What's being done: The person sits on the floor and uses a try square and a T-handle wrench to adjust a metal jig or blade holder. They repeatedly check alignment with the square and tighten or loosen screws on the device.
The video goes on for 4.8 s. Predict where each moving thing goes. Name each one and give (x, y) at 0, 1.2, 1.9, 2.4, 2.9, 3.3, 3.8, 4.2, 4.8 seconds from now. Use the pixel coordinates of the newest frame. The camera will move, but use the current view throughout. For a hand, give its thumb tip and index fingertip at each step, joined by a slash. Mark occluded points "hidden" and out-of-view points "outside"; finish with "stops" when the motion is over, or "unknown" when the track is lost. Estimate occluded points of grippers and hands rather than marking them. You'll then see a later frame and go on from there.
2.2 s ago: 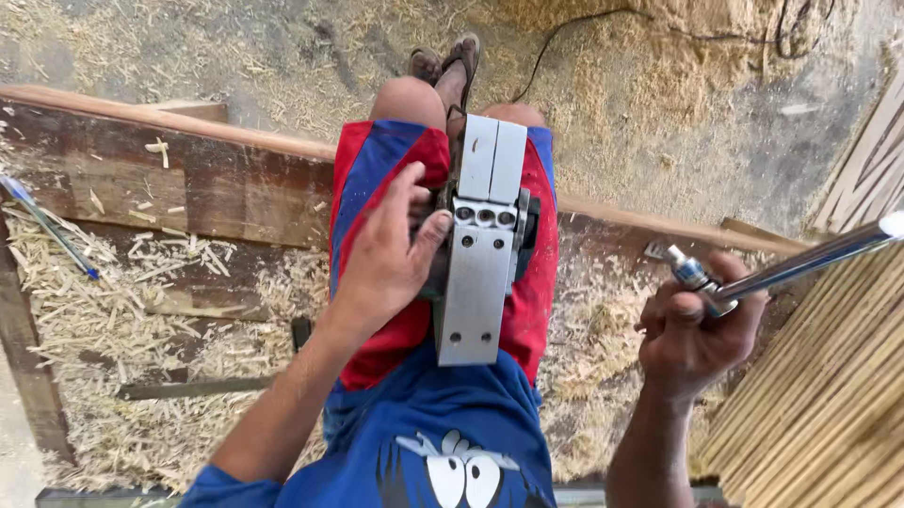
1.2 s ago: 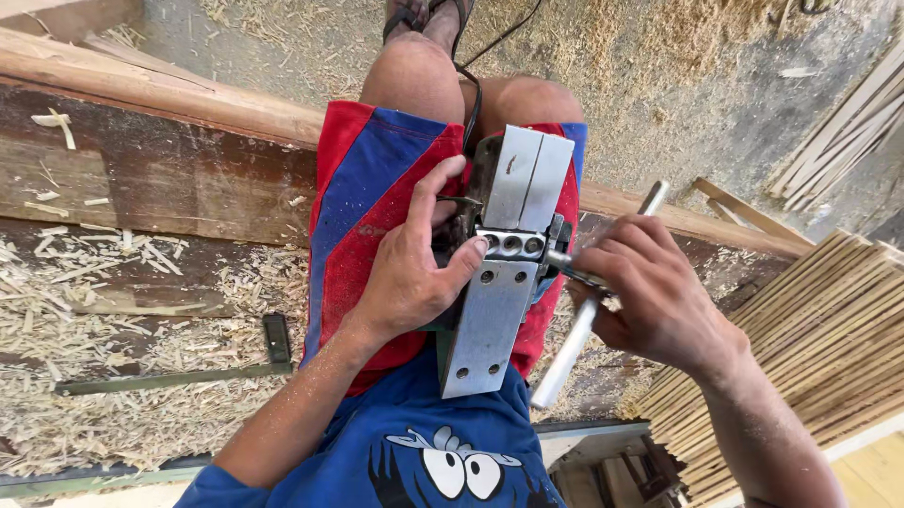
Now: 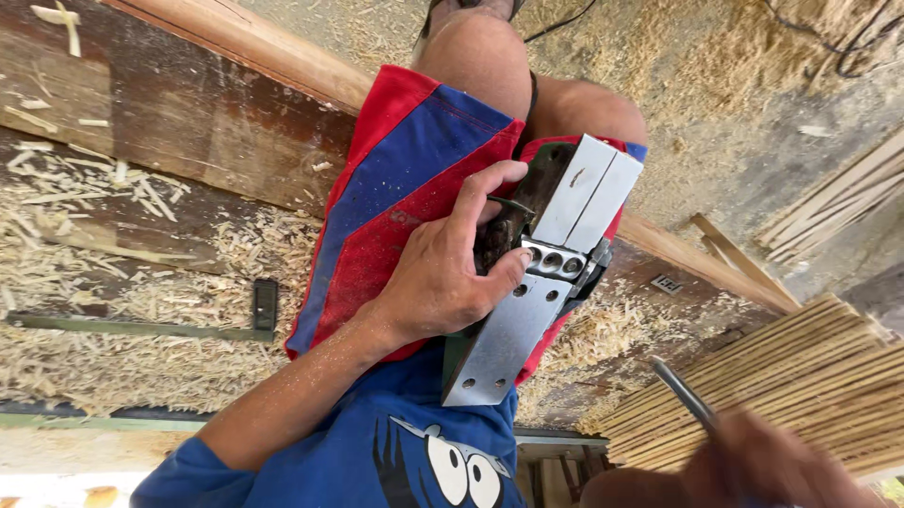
green electric planer with silver sole: (537, 279) (526, 263) (526, 261) (525, 268) (521, 273) (520, 274) (544, 279) (546, 274) (543, 272)
chrome T-handle socket wrench: (713, 423) (611, 292) (594, 292) (586, 316) (556, 297) (578, 329) (653, 314) (666, 311) (650, 310)
left hand: (527, 258)/(519, 157) (515, 249)/(503, 159) (515, 251)/(504, 166) (515, 255)/(503, 177) (515, 251)/(498, 184) (510, 252)/(489, 176) (533, 255)/(504, 170) stops
right hand: (711, 365)/(741, 337) (600, 303)/(585, 276) (572, 294)/(601, 272) (559, 303)/(585, 293) (536, 293)/(542, 278) (566, 313)/(567, 303) (622, 312)/(639, 289) (640, 304)/(659, 280) (619, 307)/(636, 292)

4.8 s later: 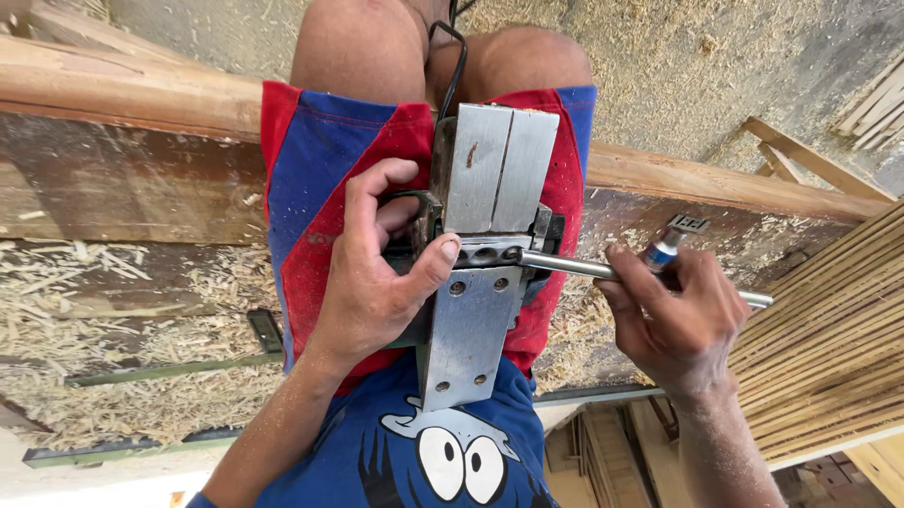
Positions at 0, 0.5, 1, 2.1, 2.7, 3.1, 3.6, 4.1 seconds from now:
green electric planer with silver sole: (477, 270) (494, 280) (540, 389) (556, 375) stops
chrome T-handle socket wrench: (638, 277) (591, 252) (609, 330) (625, 316) stops
left hand: (456, 245)/(403, 166) (406, 301)/(451, 304) (486, 485)/(509, 411) (509, 479)/(501, 372) stops
right hand: (603, 278)/(617, 258) (563, 250)/(579, 243) (591, 333)/(600, 314) (609, 327)/(615, 298) stops

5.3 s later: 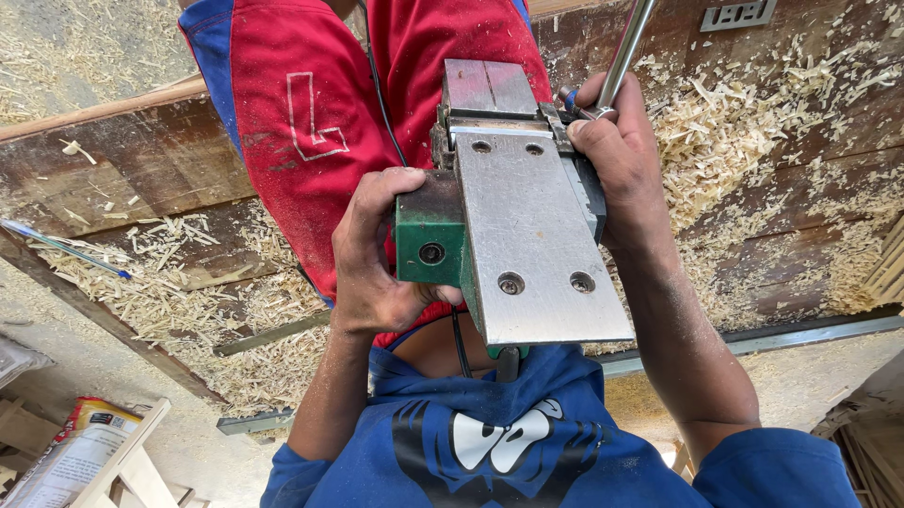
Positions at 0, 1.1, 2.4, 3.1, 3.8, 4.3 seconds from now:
green electric planer with silver sole: (511, 189) (510, 189) (324, 127) (307, 125) (324, 147) (386, 158)
chrome T-handle socket wrench: (602, 111) (601, 111) (472, 80) (462, 66) (447, 107) (399, 105)
left hand: (469, 303)/(418, 183) (466, 301)/(417, 180) (306, 132)/(283, 95) (298, 127)/(272, 94) (284, 117)/(259, 94) (331, 116)/(308, 93)
right hand: (582, 129)/(583, 101) (580, 126)/(583, 98) (464, 92)/(443, 60) (448, 83)/(432, 47) (427, 121)/(411, 84) (415, 140)/(375, 112)

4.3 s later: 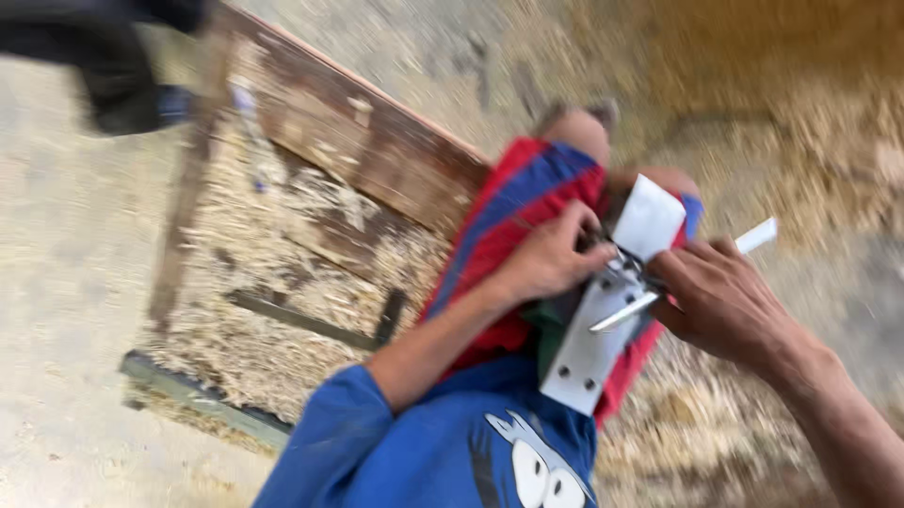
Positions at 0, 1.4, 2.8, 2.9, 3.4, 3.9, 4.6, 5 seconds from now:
green electric planer with silver sole: (610, 294) (586, 294) (585, 284) (586, 278) (589, 284) (605, 298) (625, 282) (607, 269)
chrome T-handle socket wrench: (670, 286) (667, 284) (624, 266) (629, 264) (638, 253) (699, 291) (681, 367) (680, 359)
left hand: (613, 254)/(592, 229) (588, 248)/(579, 223) (588, 228)/(585, 214) (584, 227)/(585, 208) (582, 223)/(582, 202) (607, 241)/(599, 223) (631, 245)/(633, 215) (617, 232)/(610, 205)
right hand: (653, 304)/(656, 278) (637, 255)/(650, 260) (590, 247)/(609, 248) (591, 240)/(611, 249) (604, 227)/(622, 239) (672, 244)/(684, 240) (648, 356)/(669, 348) (837, 431)/(839, 425)

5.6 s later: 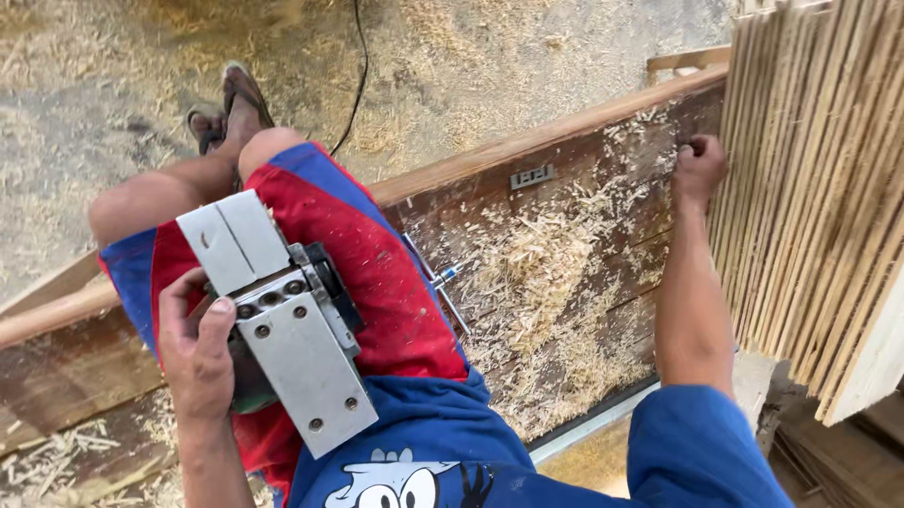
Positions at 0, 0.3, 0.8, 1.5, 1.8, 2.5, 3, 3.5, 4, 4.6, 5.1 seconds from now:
green electric planer with silver sole: (280, 325) (289, 319) (306, 316) (293, 329) (287, 332) (285, 335) (290, 330) (306, 304) (301, 303) (271, 353) (276, 335)
small dark bolt: hidden (490, 227) (489, 254) (306, 347) (275, 314) (261, 313) hidden hidden hidden hidden hidden
left hand: (223, 302)/(208, 274) (234, 292)/(220, 263) (252, 295)/(236, 265) (244, 308)/(220, 274) (240, 310)/(217, 277) (225, 308)/(218, 277) (226, 310)/(216, 281) (229, 285)/(217, 259) (232, 285)/(212, 257) (254, 334)/(204, 324) (246, 305)/(224, 301)
right hand: (687, 145)/(683, 136) (489, 227)/(485, 220) (493, 261)/(490, 251) (315, 352)/(302, 340) (284, 317)/(269, 306) (264, 323)/(278, 312) (266, 322)/(304, 309) (240, 336)/(283, 313) (236, 322)/(282, 297) (259, 280)/(284, 260) (280, 272)/(276, 254)

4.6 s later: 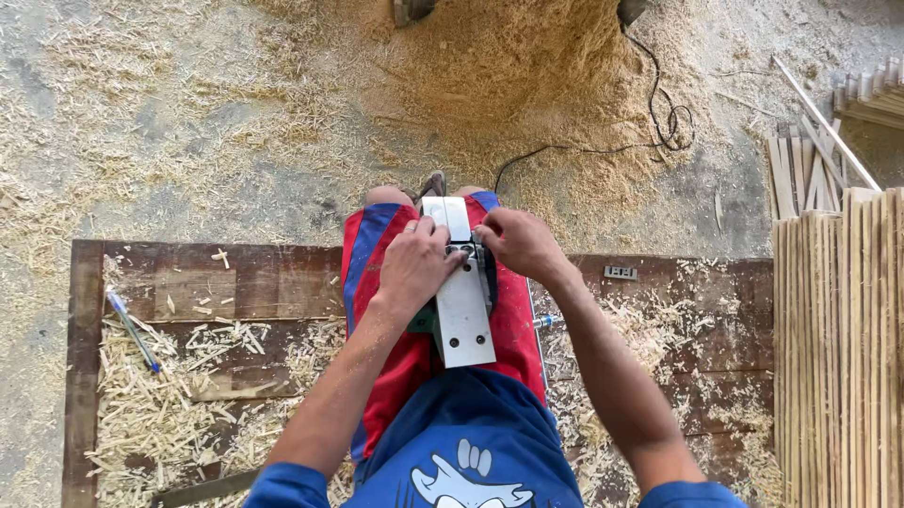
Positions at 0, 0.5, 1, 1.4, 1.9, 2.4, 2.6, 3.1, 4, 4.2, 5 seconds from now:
green electric planer with silver sole: (458, 282) (458, 280) (453, 279) (461, 276) (459, 283) (460, 281) (465, 283) (483, 284) (481, 278) stops
chrome T-handle socket wrench: (540, 323) (540, 323) (540, 323) (540, 323) (540, 323) (544, 320) (541, 325) (613, 281) (573, 253) (582, 262) (557, 245)
left hand: (464, 257)/(440, 242) (456, 249)/(444, 244) (455, 247)/(455, 245) (458, 246)/(451, 242) (451, 255)/(449, 250) (469, 248)/(454, 245) (470, 254)/(457, 248) (478, 263)/(478, 251) (479, 256)/(478, 246) (473, 257)/(473, 247) (473, 252)/(470, 244)
right hand: (478, 230)/(488, 232) (482, 238)/(480, 232) (484, 237)/(482, 230) (486, 241)/(487, 231) (488, 245)/(490, 235) (550, 308)/(559, 292) (540, 334)/(549, 310) (597, 278)/(593, 273) (562, 249)/(556, 244) (570, 256)/(565, 249) (543, 249)/(544, 236)

